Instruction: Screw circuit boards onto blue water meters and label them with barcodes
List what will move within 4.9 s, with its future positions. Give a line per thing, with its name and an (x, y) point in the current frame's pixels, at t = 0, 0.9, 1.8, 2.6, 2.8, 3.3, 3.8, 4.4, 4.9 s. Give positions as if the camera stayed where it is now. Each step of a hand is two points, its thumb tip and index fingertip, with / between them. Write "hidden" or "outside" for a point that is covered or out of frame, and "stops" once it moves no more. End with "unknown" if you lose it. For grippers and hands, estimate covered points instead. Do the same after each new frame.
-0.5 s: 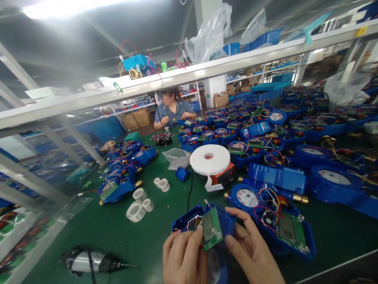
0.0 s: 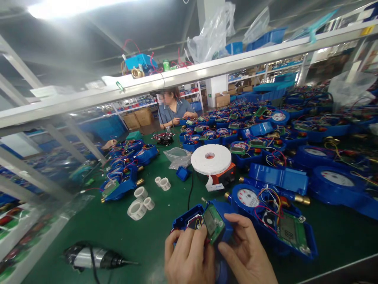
blue water meter with white dial: (215, 254) (204, 249) (204, 250) (210, 247) (209, 247) (205, 243) (202, 246) (197, 243) (200, 250)
green circuit board with LCD: (213, 222) (204, 210) (199, 209) (204, 210) (203, 209) (202, 206) (200, 207) (204, 210) (202, 212)
black and silver electric screwdriver: (94, 257) (94, 257) (94, 257) (94, 257) (94, 257) (94, 257) (94, 257) (84, 262) (96, 230)
left hand: (200, 234)/(208, 232) (202, 213)/(202, 206) (194, 208)/(180, 188) (204, 219)/(206, 214) (205, 217)/(204, 207) (200, 214)/(186, 184) (200, 213)/(199, 207) (111, 265)/(114, 267) unknown
right hand: (223, 238)/(224, 219) (210, 213)/(208, 199) (212, 209)/(203, 193) (212, 202)/(203, 195) (211, 203)/(204, 195) (207, 209)/(207, 192) (202, 212)/(201, 197) (206, 219)/(206, 201) (207, 225)/(202, 231)

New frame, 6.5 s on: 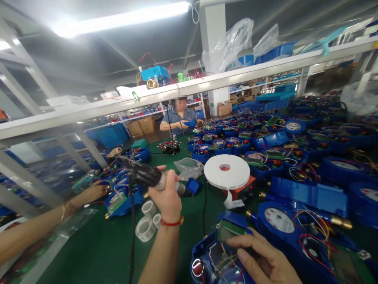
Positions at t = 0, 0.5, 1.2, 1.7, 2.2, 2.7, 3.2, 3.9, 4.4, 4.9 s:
blue water meter with white dial: (228, 275) (232, 282) (230, 281) (232, 281) (232, 279) (234, 278) (239, 275) (231, 282) stops
black and silver electric screwdriver: (155, 177) (127, 217) (146, 232) (152, 239) (176, 241) (196, 236) (222, 228) (159, 178) (163, 176) (150, 179)
left hand: (173, 171)/(165, 169) (139, 196)/(142, 186) (181, 208)/(157, 190) (168, 217)/(155, 192) (189, 216)/(168, 198) (198, 213)/(179, 200) (217, 213)/(192, 205) (171, 173)/(162, 169) (171, 174)/(168, 174) (167, 173)/(158, 171)

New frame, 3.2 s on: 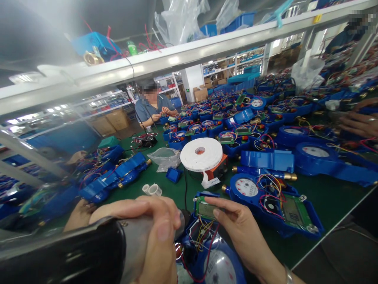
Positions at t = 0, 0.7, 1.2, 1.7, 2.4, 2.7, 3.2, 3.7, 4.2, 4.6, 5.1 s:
blue water meter with white dial: (211, 248) (206, 255) stops
green circuit board with LCD: (209, 208) (205, 208) (204, 208) (203, 208) (200, 207) stops
black and silver electric screwdriver: (121, 248) (118, 175) (131, 172) (104, 179) (9, 278) outside outside hidden hidden outside (86, 266)
left hand: (171, 205)/(138, 204) (137, 168)/(127, 166) (143, 169)/(140, 169) (130, 169)/(120, 169) (43, 239)/(35, 215) (54, 242)/(47, 213) (78, 233)/(63, 211) (88, 232)/(69, 212) (104, 234)/(56, 230) (124, 224)/(83, 216) (143, 210)/(111, 208)
right hand: (211, 208)/(203, 200) (206, 215)/(198, 210) (206, 215)/(197, 213) (205, 216)/(197, 213) (195, 222)/(192, 217) (194, 223)/(197, 227) (195, 225)/(196, 228) (196, 224)/(193, 225) (200, 211)/(197, 215) stops

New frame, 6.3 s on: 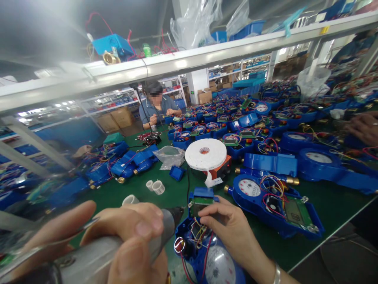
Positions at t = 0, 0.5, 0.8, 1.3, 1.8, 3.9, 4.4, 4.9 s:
blue water meter with white dial: (209, 247) (211, 250) (211, 251) (210, 251) (212, 251) (218, 259) (212, 255) (211, 249)
green circuit board with LCD: (203, 204) (202, 205) (202, 205) (202, 205) (201, 202) (203, 209) (207, 208) (207, 210)
right hand: (200, 216)/(199, 218) (197, 221)/(203, 223) (198, 223)/(202, 223) (198, 226)/(196, 209) (213, 208)/(208, 181) (214, 218)/(204, 188) (217, 217)/(213, 191) (223, 234)/(219, 206)

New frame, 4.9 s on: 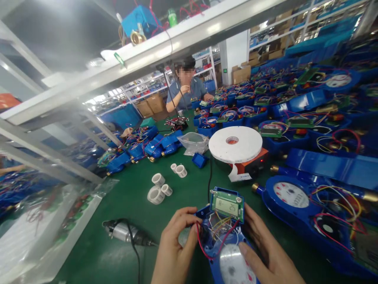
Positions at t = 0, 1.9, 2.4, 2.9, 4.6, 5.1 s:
blue water meter with white dial: (227, 246) hidden hidden outside outside outside
green circuit board with LCD: (227, 206) hidden hidden hidden outside outside
blue water meter with white dial: (322, 219) (322, 219) (322, 219) (322, 219) (317, 216) (302, 243)
green circuit board with LCD: (366, 248) (366, 248) (366, 248) (366, 248) (365, 246) (347, 234)
blue meter housing with brass fittings: (331, 174) (331, 174) (342, 169) (328, 169) (330, 167) (330, 167)

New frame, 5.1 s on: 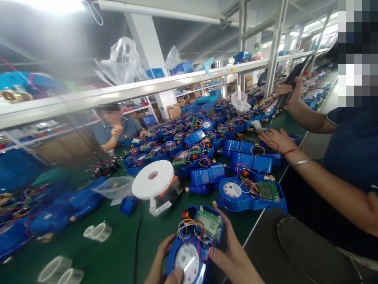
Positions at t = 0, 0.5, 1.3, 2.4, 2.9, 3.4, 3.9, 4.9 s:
blue water meter with white dial: (195, 246) (181, 266) (181, 258) (178, 262) (185, 258) (174, 264) (178, 265) (181, 261)
green circuit board with LCD: (209, 222) (177, 225) (178, 225) (169, 210) (171, 205) (160, 216) (163, 222) (170, 225)
left hand: (179, 254)/(178, 234) (127, 251)/(128, 233) (160, 229)/(169, 215) (160, 256)/(166, 258) (164, 278)/(167, 283) (118, 278)/(137, 259) (154, 232)/(156, 208) (165, 239)/(165, 212)
right hand: (215, 243)/(215, 210) (183, 247)/(181, 212) (186, 236)/(177, 200) (169, 220)/(169, 196) (168, 216)/(172, 193) (157, 228)/(158, 200) (181, 221)/(179, 217) (182, 222)/(188, 228)

